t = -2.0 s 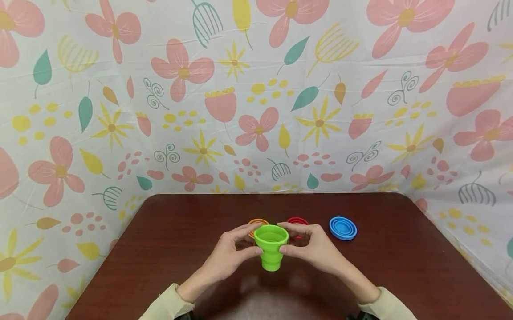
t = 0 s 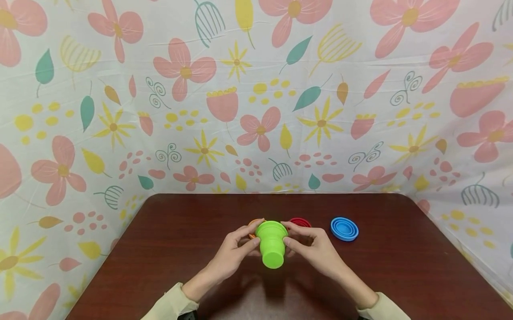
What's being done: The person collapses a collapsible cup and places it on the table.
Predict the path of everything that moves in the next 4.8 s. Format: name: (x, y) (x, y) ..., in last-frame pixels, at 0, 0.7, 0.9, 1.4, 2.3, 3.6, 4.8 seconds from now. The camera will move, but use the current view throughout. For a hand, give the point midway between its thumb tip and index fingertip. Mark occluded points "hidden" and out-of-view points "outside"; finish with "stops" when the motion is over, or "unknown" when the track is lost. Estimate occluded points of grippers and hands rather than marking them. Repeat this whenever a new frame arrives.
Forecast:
left hand: (270, 229) (272, 232) (273, 234) (275, 233) (279, 238) (276, 234) (279, 237)

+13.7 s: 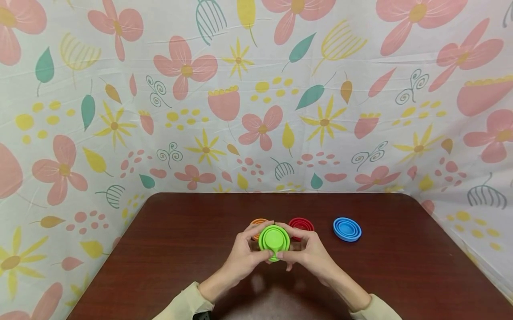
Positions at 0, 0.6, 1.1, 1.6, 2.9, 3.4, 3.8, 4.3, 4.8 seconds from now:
right hand: (283, 239) (283, 239) (283, 240) (285, 240) (287, 239) (289, 238) (290, 233) stops

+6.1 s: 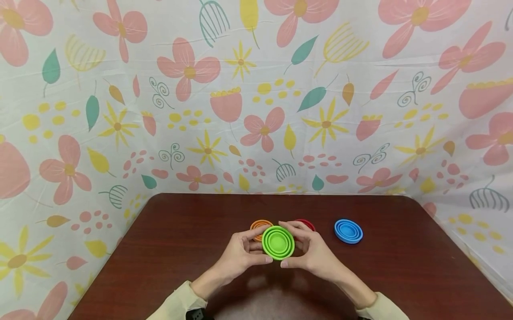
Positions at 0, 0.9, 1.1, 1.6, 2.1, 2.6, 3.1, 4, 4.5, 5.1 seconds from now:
green collapsible cup: (278, 243) (267, 237) (263, 235) (250, 231) (238, 230) (229, 228) (224, 228) (223, 230) stops
left hand: (280, 240) (270, 237) (263, 236) (240, 234) (230, 232) (222, 230) (218, 226) stops
right hand: (287, 241) (274, 237) (270, 235) (257, 230) (246, 229) (237, 228) (232, 227) (231, 230) stops

